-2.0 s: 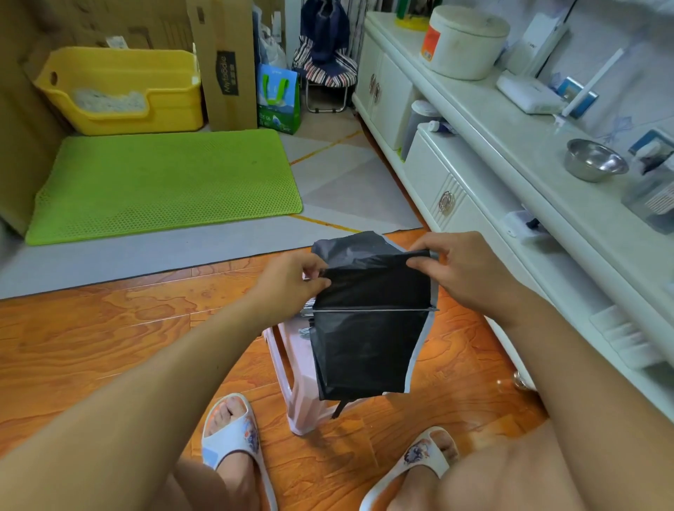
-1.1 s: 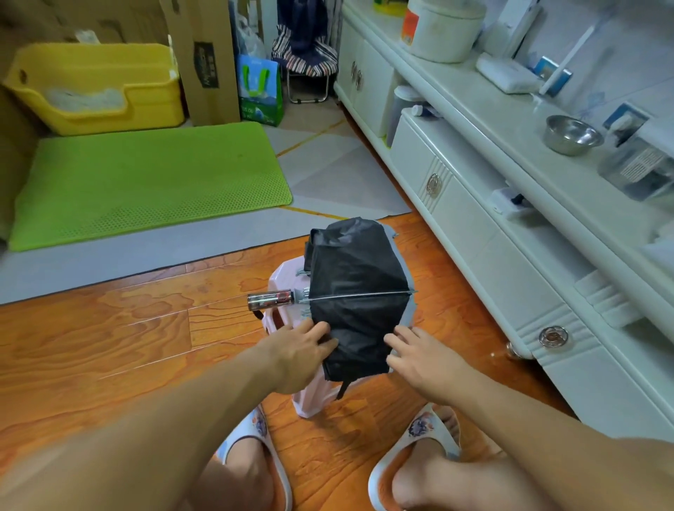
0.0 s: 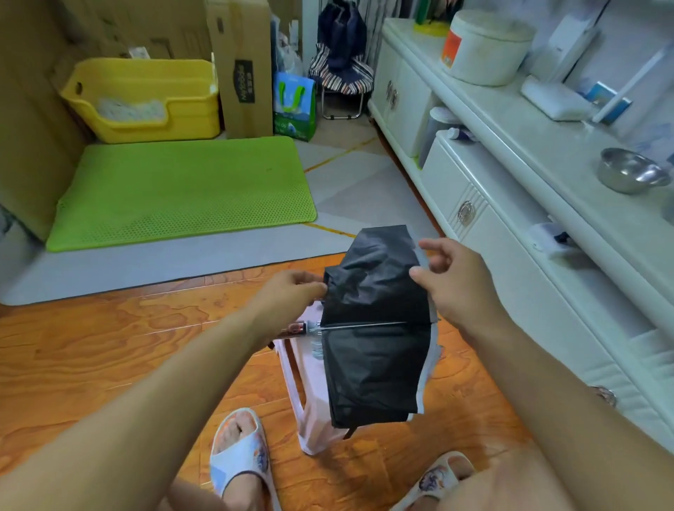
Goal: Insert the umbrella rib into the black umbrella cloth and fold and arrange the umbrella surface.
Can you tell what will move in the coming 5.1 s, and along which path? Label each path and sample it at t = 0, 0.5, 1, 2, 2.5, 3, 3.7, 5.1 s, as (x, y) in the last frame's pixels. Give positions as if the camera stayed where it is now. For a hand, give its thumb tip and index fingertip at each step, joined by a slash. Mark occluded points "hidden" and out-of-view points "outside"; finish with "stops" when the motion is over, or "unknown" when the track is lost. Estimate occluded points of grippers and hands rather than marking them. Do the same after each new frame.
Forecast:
left hand: (323, 286)/(328, 288) (341, 290)/(338, 299) (336, 285)/(351, 268) (343, 286)/(344, 273) (334, 280)/(322, 266) (339, 393)/(332, 397) (340, 396)/(332, 401) (356, 420)/(360, 394)
right hand: (413, 266)/(418, 241) (413, 274)/(420, 301) (433, 250)/(425, 267) (421, 275)/(417, 268) (449, 296)/(453, 303) (418, 406)/(423, 402) (427, 300)/(433, 299) (397, 360)/(399, 367)

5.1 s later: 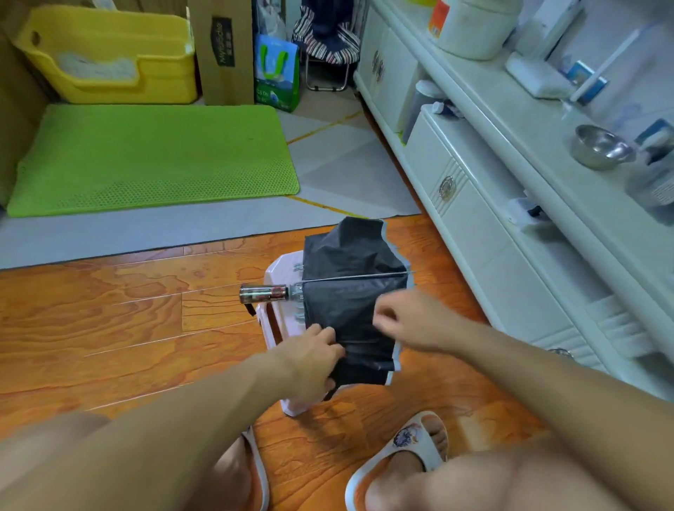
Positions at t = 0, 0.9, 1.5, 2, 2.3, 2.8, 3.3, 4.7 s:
black folding umbrella: (348, 293) (346, 296) (358, 292) (359, 283) (359, 286) (358, 288) (360, 289) (351, 293)
left hand: (335, 375)/(340, 352) (298, 263)/(307, 266) (335, 276)/(328, 267) (353, 242)/(341, 246) (331, 227)/(339, 210) (346, 213)/(334, 243) (337, 232)/(337, 232) (327, 334)/(335, 334)
right hand: (376, 318)/(377, 325) (391, 296)/(386, 290) (412, 228)/(404, 222) (409, 208)/(403, 199) (420, 213)/(413, 204) (415, 212)/(411, 204) (426, 207)/(421, 198) (413, 342)/(402, 339)

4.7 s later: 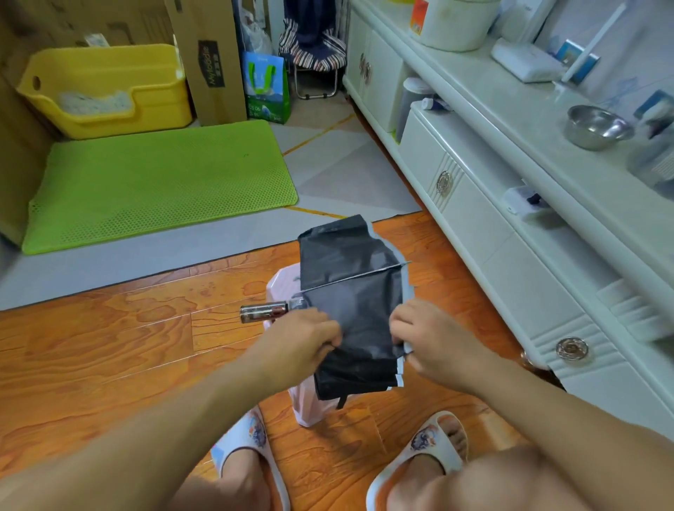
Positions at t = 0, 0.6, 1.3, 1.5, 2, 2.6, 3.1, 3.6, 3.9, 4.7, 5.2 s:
black folding umbrella: (348, 303) (349, 309) (346, 299) (347, 312) (353, 312) (353, 309) (355, 311) (354, 309) (355, 309) (352, 321) (351, 324)
left hand: (326, 347)/(334, 346) (341, 374)/(343, 358) (331, 329)/(329, 340) (296, 272)/(304, 276) (324, 265)/(320, 265) (326, 260)/(302, 275) (319, 260)/(316, 217) (323, 241)/(323, 239) (321, 237)/(321, 233) (321, 324)/(332, 323) (335, 386)/(347, 361)
right hand: (415, 347)/(402, 346) (394, 283)/(388, 285) (371, 213)/(372, 211) (385, 272)/(382, 267) (404, 235)/(401, 221) (404, 219)/(400, 207) (408, 217)/(404, 207) (408, 199)/(401, 193) (401, 205)/(398, 197) (413, 339)/(397, 340) (381, 361)/(376, 355)

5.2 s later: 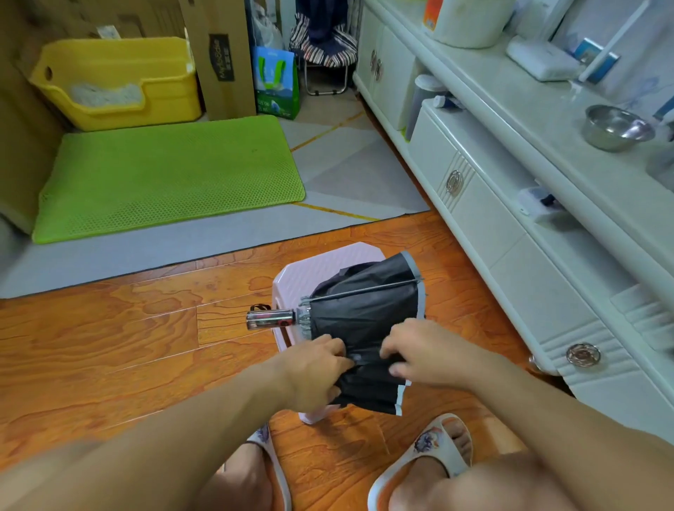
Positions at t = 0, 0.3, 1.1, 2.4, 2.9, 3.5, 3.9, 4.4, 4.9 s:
black folding umbrella: (358, 321) (361, 323) (367, 277) (363, 285) (362, 288) (368, 279) stops
left hand: (340, 384)/(353, 359) (310, 297)/(320, 295) (278, 276)/(269, 262) (325, 263)/(337, 269) (345, 257)/(343, 272) (337, 217)/(342, 190) (325, 223)/(332, 207) (333, 225)/(336, 224) (336, 242)/(339, 226)
right hand: (388, 361)/(382, 354) (397, 244)/(409, 240) (439, 191)/(434, 182) (410, 199)/(398, 192) (394, 225)/(388, 219) (424, 181)/(420, 177) (420, 189)/(415, 183) (429, 188)/(422, 180) (414, 225)/(407, 215)

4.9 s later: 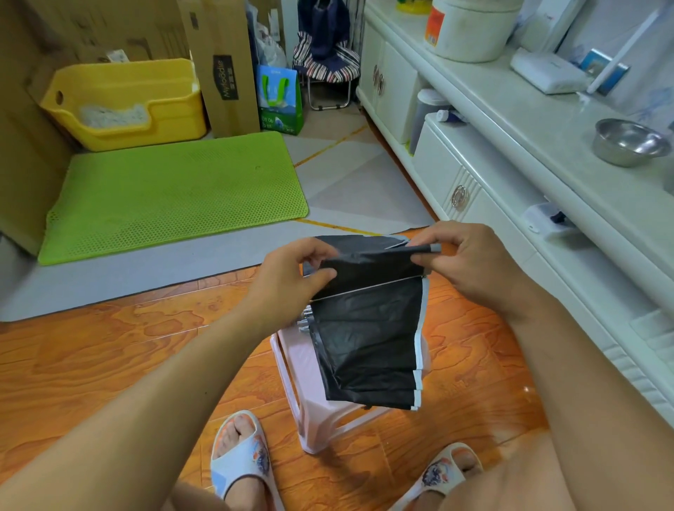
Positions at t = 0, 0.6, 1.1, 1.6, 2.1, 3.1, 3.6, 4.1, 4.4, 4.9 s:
black folding umbrella: (363, 316) (357, 318) (356, 318) (352, 312) (357, 332) (357, 308) (357, 328) (355, 331) stops
left hand: (333, 274)/(336, 258) (339, 366)/(340, 362) (339, 380)/(357, 353) (330, 388)/(350, 356) (311, 303)/(307, 268) (320, 250)/(322, 258) (326, 303)/(336, 300) (322, 357)/(333, 354) (299, 333)/(313, 295) (335, 394)/(354, 350)
right hand: (415, 255)/(408, 245) (437, 359)/(427, 355) (428, 326)/(417, 329) (362, 226)/(360, 230) (400, 295)/(387, 274) (375, 212)/(380, 188) (382, 302)/(365, 263) (407, 350)/(396, 352) (397, 364)/(373, 347) (453, 395)/(440, 380)

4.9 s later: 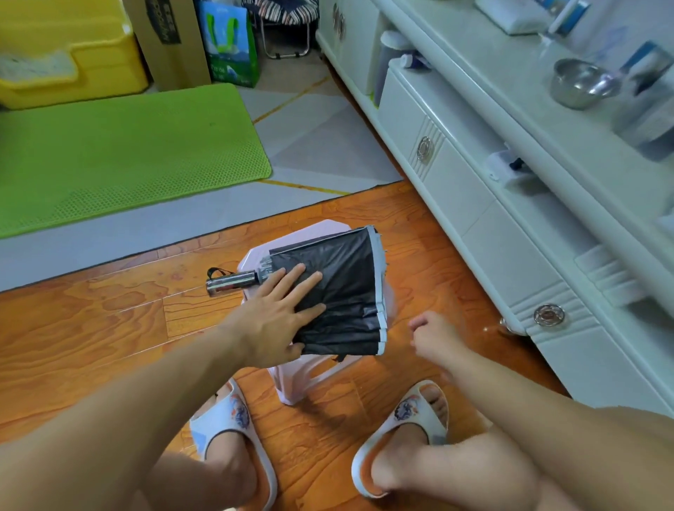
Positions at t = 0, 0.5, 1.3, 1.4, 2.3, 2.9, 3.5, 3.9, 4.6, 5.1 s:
black folding umbrella: (321, 287) (319, 284) (319, 289) (318, 288) (314, 276) (307, 281) (307, 280) (309, 281) (305, 245) (320, 250)
left hand: (306, 345)/(323, 303) (282, 309)/(296, 282) (258, 330)/(251, 322) (257, 329)/(248, 306) (255, 319)/(261, 334) (273, 341)/(264, 342) (267, 331)/(264, 334) (271, 333)/(265, 339) (261, 292)/(250, 296) (265, 275)/(242, 271)
right hand: (418, 336)/(406, 325) (344, 312)/(337, 289) (369, 296)/(364, 257) (384, 287)/(378, 254) (401, 297)/(400, 275) (363, 327)/(360, 303) (370, 317)/(368, 306) (377, 309)/(373, 312) (438, 273)/(431, 284) (449, 255)/(454, 275)

